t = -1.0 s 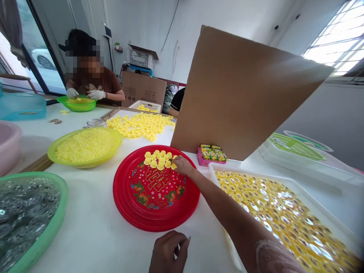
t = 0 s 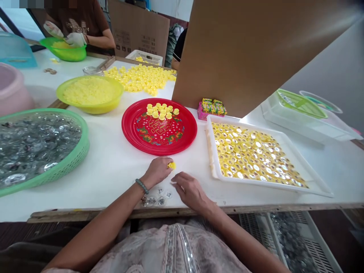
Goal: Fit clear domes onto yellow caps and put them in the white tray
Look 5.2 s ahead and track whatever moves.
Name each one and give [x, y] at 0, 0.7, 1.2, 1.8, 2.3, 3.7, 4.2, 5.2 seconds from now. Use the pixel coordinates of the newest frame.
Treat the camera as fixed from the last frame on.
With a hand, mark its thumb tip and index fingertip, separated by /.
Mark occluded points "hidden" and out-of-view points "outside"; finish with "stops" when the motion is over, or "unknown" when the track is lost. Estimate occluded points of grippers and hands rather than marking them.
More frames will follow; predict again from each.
yellow cap: [172, 165] [169, 166] [169, 166] [169, 166] [169, 166] [171, 168] [172, 168] [227, 165]
clear dome with picture: hidden [172, 186] [176, 177] [175, 180] [177, 185] [175, 169] [172, 168] [224, 164]
left hand: [171, 167]/[174, 165] [168, 181]/[171, 177] [175, 176]/[173, 174] [172, 188]/[175, 174] [182, 188]/[178, 175] [173, 169]/[175, 167] [171, 169]/[173, 168] unknown
right hand: [175, 184]/[170, 181] [175, 193]/[171, 193] [180, 178]/[176, 180] [175, 197]/[169, 179] [176, 193]/[171, 186] [178, 171]/[172, 166] [176, 170]/[173, 171] [222, 168]/[223, 162]

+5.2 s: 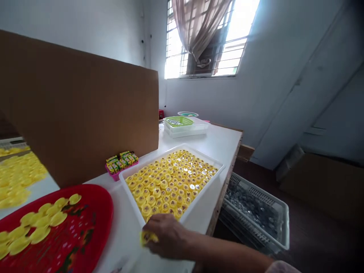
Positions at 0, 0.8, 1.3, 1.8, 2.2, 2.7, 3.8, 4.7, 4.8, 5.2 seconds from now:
yellow cap: [148, 237] [183, 149] [184, 149] hidden hidden hidden hidden hidden hidden hidden
clear dome with picture: [148, 236] [184, 148] [184, 149] hidden hidden hidden hidden hidden hidden hidden
bunch of yellow caps: [34, 226] [34, 226] [34, 226] [34, 226] [34, 226] [49, 224] outside outside stops
right hand: [148, 247]/[146, 236] [182, 149]/[182, 147] [182, 150]/[182, 148] [152, 152]/[149, 150] [69, 208]/[66, 208] [40, 217]/[36, 210] outside/[33, 268] outside outside outside

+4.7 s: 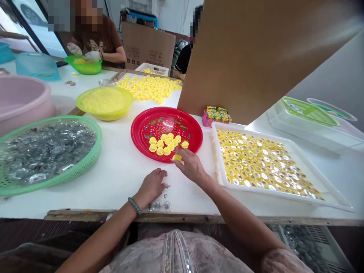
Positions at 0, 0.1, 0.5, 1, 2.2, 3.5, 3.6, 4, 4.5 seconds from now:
yellow cap: [177, 158] [179, 170] [180, 179] [181, 178] [181, 178] [183, 179] stops
clear dome with picture: [167, 184] [167, 183] [167, 183] [181, 184] [185, 187] [184, 178] stops
left hand: [167, 182]/[167, 178] [168, 183]/[168, 181] [167, 180]/[168, 180] [176, 185]/[179, 177] [187, 186]/[184, 187] [179, 178]/[184, 178] stops
right hand: [174, 160]/[175, 155] [176, 171]/[176, 167] [185, 186]/[181, 180] [186, 189]/[182, 182] [187, 192]/[185, 184] [186, 180]/[183, 180] [186, 181]/[183, 181] [187, 182]/[184, 179] [187, 183]/[185, 183]

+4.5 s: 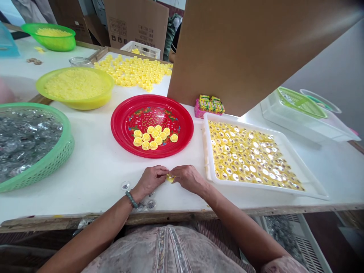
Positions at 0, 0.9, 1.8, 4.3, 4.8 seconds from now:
yellow cap: [170, 177] [172, 176] [170, 177] [290, 138] [282, 138]
clear dome with picture: [171, 177] [173, 176] [170, 176] [290, 138] [282, 138]
right hand: [174, 180]/[172, 180] [173, 180]/[172, 174] [170, 182]/[170, 174] [287, 139]/[292, 138] [279, 140]/[281, 139]

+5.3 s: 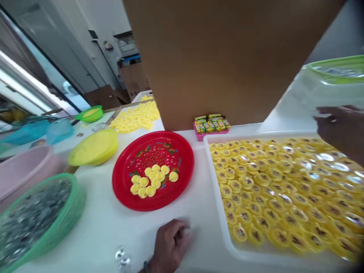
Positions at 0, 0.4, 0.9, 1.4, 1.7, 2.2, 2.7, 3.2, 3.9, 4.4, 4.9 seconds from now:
yellow cap: [135, 190] [135, 190] [134, 193] [134, 231] [148, 229] [142, 244] stops
clear dome with picture: hidden hidden hidden outside [144, 271] [147, 270] outside outside outside outside [135, 271]
left hand: [191, 235]/[190, 232] [154, 222]/[158, 219] [132, 192]/[136, 184] [133, 231]/[137, 220] [151, 232]/[149, 225] [141, 269]/[149, 259] outside outside outside outside/[137, 266] outside/[132, 254]
right hand: [305, 107]/[302, 108] [179, 199]/[174, 194] outside outside outside [149, 272]/outside outside outside outside/[139, 272] outside/[134, 267] outside/[138, 263]

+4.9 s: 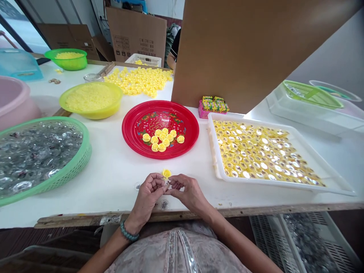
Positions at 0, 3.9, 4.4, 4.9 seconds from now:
yellow cap: [167, 174] [279, 137] hidden hidden
clear dome with picture: [168, 185] [281, 136] hidden hidden
right hand: [166, 192]/[167, 183] [279, 134]/[282, 133] [254, 128]/[250, 121] [166, 147]/[165, 144]

